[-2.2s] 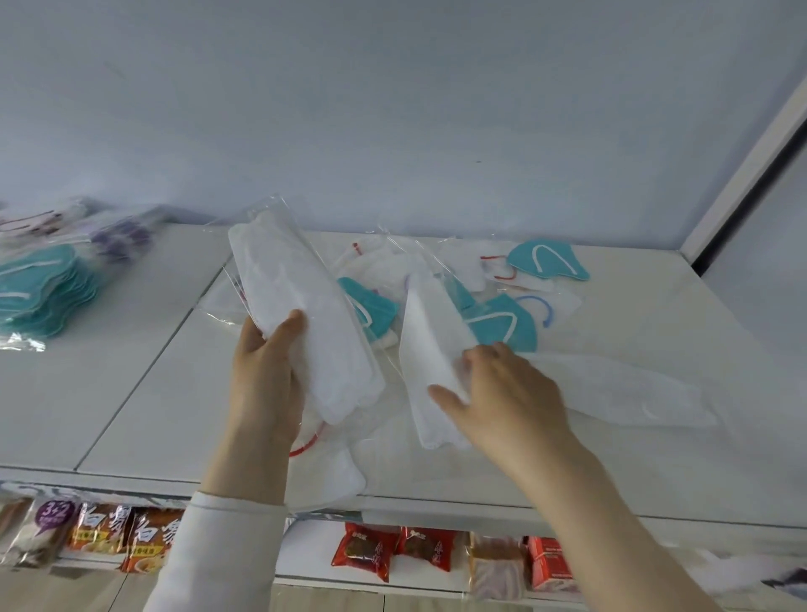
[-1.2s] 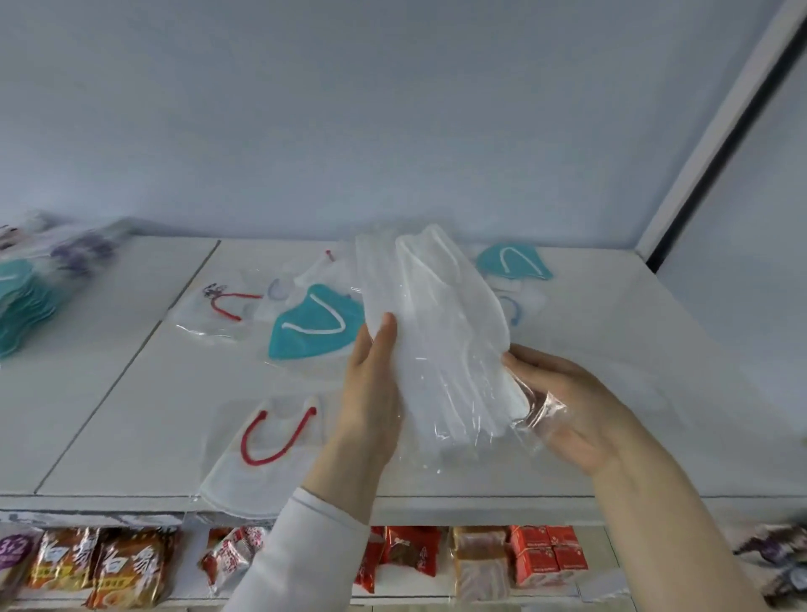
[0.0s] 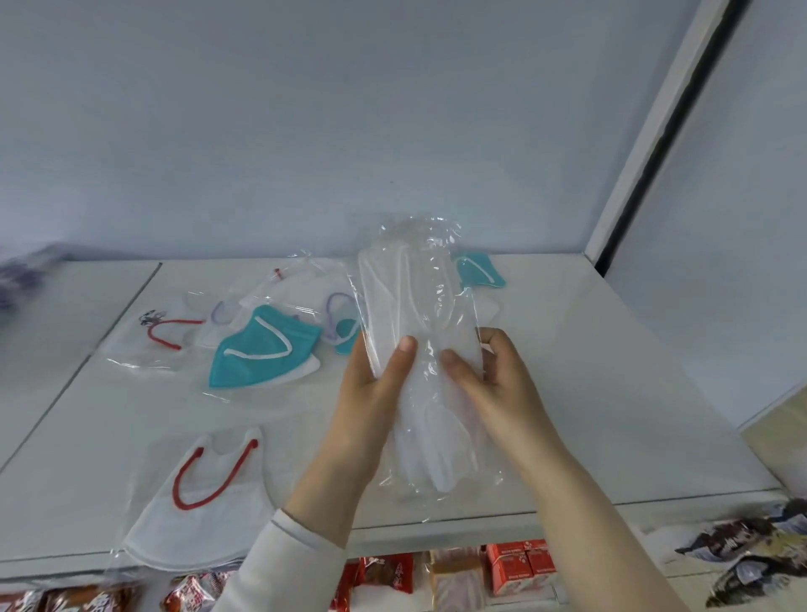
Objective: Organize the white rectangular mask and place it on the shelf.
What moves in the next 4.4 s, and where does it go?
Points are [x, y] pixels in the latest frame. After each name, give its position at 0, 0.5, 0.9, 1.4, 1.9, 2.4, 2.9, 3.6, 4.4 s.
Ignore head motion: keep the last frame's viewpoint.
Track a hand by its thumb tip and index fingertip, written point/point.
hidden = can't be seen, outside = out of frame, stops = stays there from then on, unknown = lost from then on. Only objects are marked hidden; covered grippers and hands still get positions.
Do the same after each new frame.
stack of white rectangular masks: [416, 366] [425, 305] [424, 309] [276, 392] outside hidden hidden outside outside
left hand: [420, 337]/[409, 312] [401, 333]/[380, 292] [393, 340]/[381, 301] [254, 329]/[255, 322] outside unknown
right hand: [438, 349]/[450, 334] [418, 359]/[435, 314] [406, 368]/[432, 324] [296, 461]/[309, 415] outside unknown

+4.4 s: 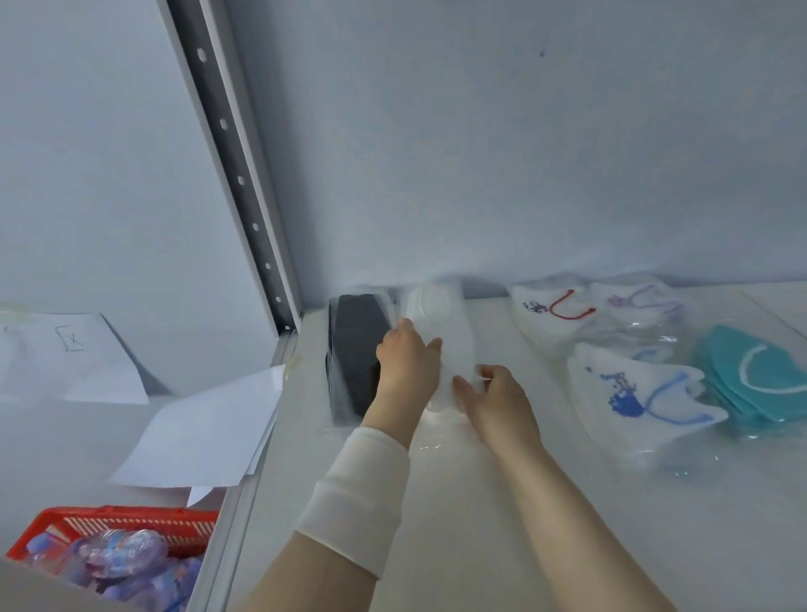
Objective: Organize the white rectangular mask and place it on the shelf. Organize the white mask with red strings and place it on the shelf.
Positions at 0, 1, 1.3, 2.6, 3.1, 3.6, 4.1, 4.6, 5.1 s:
left hand: [434, 335]/[408, 327] outside outside outside outside outside outside outside outside
right hand: [457, 372]/[475, 365] outside outside outside outside outside outside outside outside

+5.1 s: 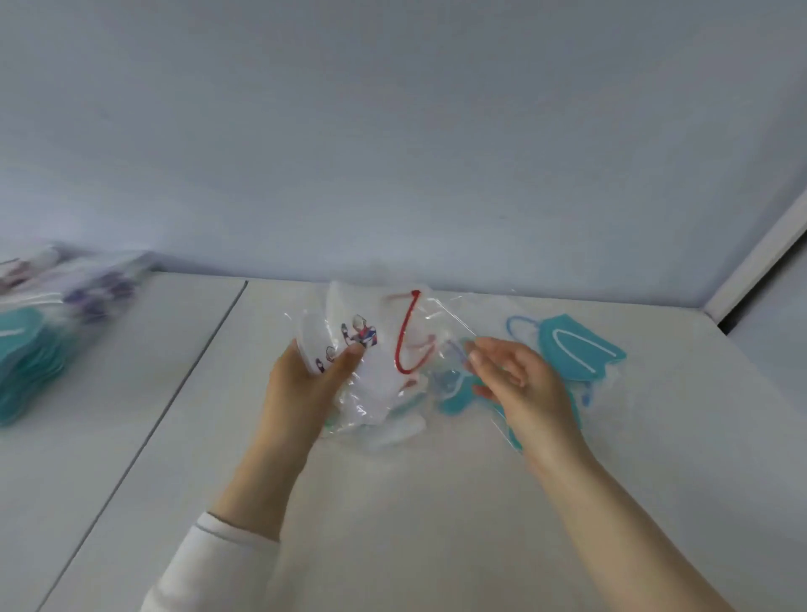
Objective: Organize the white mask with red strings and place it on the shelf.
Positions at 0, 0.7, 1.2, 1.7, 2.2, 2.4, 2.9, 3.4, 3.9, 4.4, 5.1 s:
white mask with red strings: [359, 366] [242, 346] [223, 363] [224, 356] [224, 339] [239, 330] [288, 341] [182, 341] [171, 362] [207, 359] [308, 350]
white mask with red strings: [381, 341] [252, 326] [233, 344] [235, 337] [231, 318] [249, 308] hidden hidden hidden hidden hidden
white mask with red strings: hidden [372, 337] [383, 342] [384, 348] [419, 238] [443, 206] [297, 317] [185, 322] [177, 346] [214, 341] hidden
white mask with red strings: [372, 327] [372, 327] [372, 327] [372, 327] [372, 327] [372, 327] [373, 328] [374, 329] [370, 312] [385, 357] [393, 320]
left hand: [364, 343]/[355, 348] [231, 329]/[233, 326] [209, 344]/[209, 343] [210, 338]/[213, 333] [209, 318]/[206, 314] [226, 310]/[225, 299] [286, 322]/[284, 309] [179, 321]/[173, 313] [174, 342]/[167, 334] [211, 340]/[205, 333] [328, 343]/[321, 324]
right hand: [469, 353]/[471, 347] [414, 361]/[408, 346] [370, 322]/[375, 306] [377, 335]/[378, 316] [443, 227]/[443, 239] [472, 197]/[467, 208] [326, 293]/[341, 286] [367, 311]/[372, 281] [356, 274]/[357, 267] [396, 345]/[393, 314] [421, 339]/[434, 353]

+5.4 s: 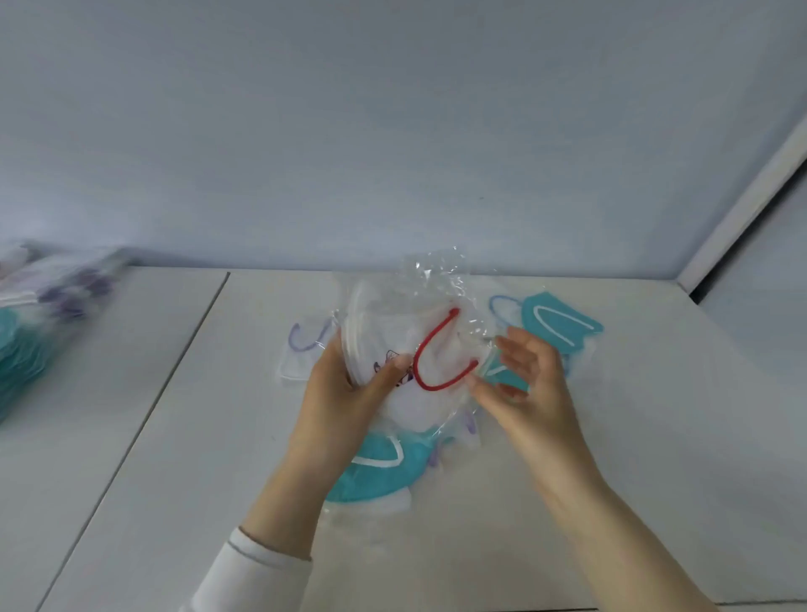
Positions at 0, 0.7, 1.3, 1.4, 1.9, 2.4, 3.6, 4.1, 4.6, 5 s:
white mask with red strings: [406, 356] [578, 483] [571, 508] [560, 537] outside outside hidden outside outside outside
white mask with red strings: [416, 353] [567, 482] [562, 508] [551, 533] outside outside hidden outside outside outside
left hand: [408, 353]/[402, 331] [547, 489]/[509, 455] [531, 501]/[524, 488] [516, 517]/[508, 502] outside unknown
right hand: [459, 374]/[496, 332] [588, 503]/[599, 457] [561, 487]/[576, 449] [557, 500]/[580, 482] outside outside outside outside outside outside/[8, 278]

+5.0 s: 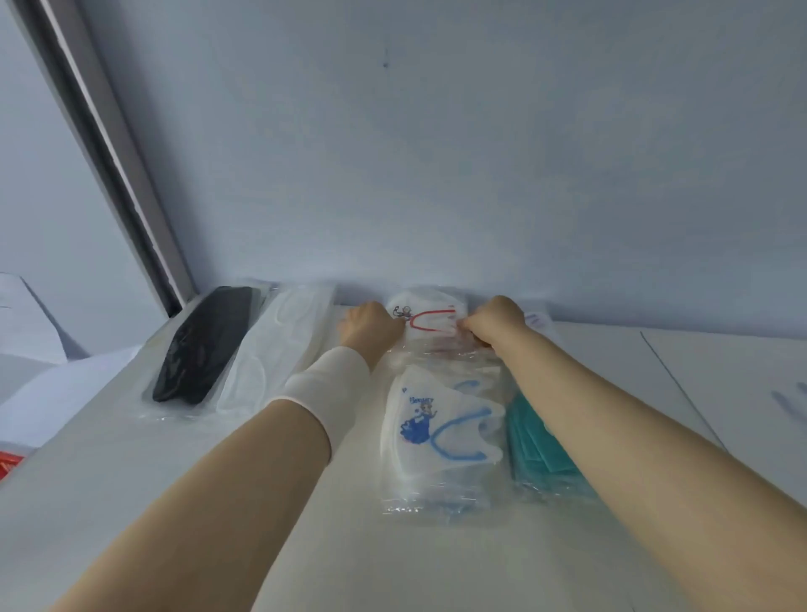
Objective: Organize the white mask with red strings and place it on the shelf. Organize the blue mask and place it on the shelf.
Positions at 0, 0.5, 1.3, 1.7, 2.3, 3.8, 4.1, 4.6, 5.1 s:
white mask with red strings: [426, 318] [451, 322] hidden hidden hidden hidden hidden hidden hidden
white mask with red strings: [426, 318] [451, 322] hidden hidden hidden hidden hidden hidden hidden
left hand: [399, 317]/[378, 326] [626, 285]/[615, 260] outside outside outside outside outside outside outside
right hand: [460, 324]/[472, 329] [680, 324]/[672, 301] outside outside outside outside outside outside outside

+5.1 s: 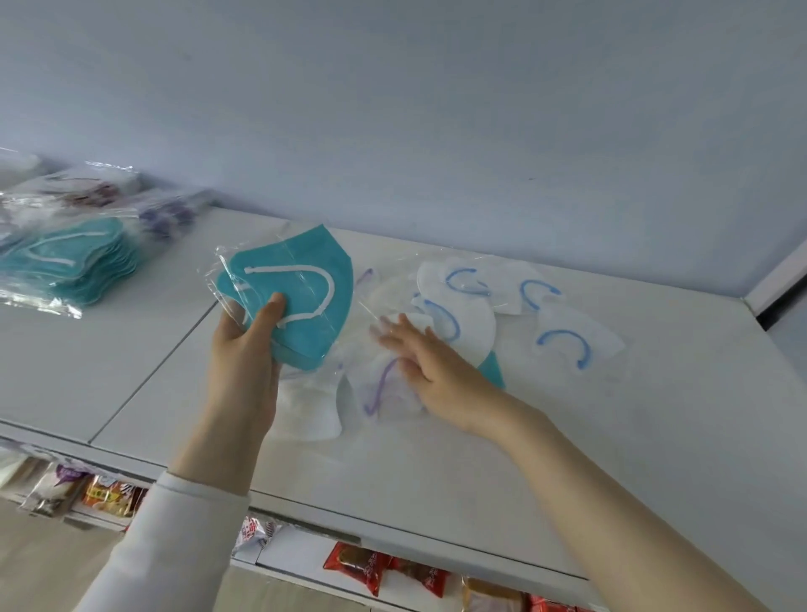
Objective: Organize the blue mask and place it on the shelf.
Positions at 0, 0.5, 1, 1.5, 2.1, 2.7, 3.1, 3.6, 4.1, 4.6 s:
teal mask with white strings: [284, 298] [347, 325] [353, 320] [328, 309] [466, 358] [471, 335] [459, 323] [505, 360] [530, 337] [611, 396]
teal mask with white strings: [296, 294] [356, 323] [359, 318] [334, 308] [466, 355] [466, 333] [456, 320] [501, 355] [522, 331] hidden
teal mask with white strings: [489, 370] [460, 382] [467, 382] [506, 396] [558, 422] [579, 431] [685, 412] [628, 385] [655, 382] [666, 382]
left hand: [275, 293]/[271, 275] [343, 318]/[336, 306] [349, 317]/[341, 307] [327, 301]/[314, 292] [456, 355]/[460, 343] [460, 328]/[468, 314] [449, 314]/[455, 297] [507, 351]/[513, 330] [508, 337]/[508, 338] [663, 435]/[628, 405]
right hand: [395, 352]/[375, 316] [461, 387]/[503, 335] [468, 381]/[486, 338] [503, 407]/[521, 458] [593, 438]/[581, 440] [592, 439]/[630, 422] [724, 363]/[735, 359] [613, 317]/[642, 310] [643, 313]/[640, 301] [695, 325]/[654, 347]

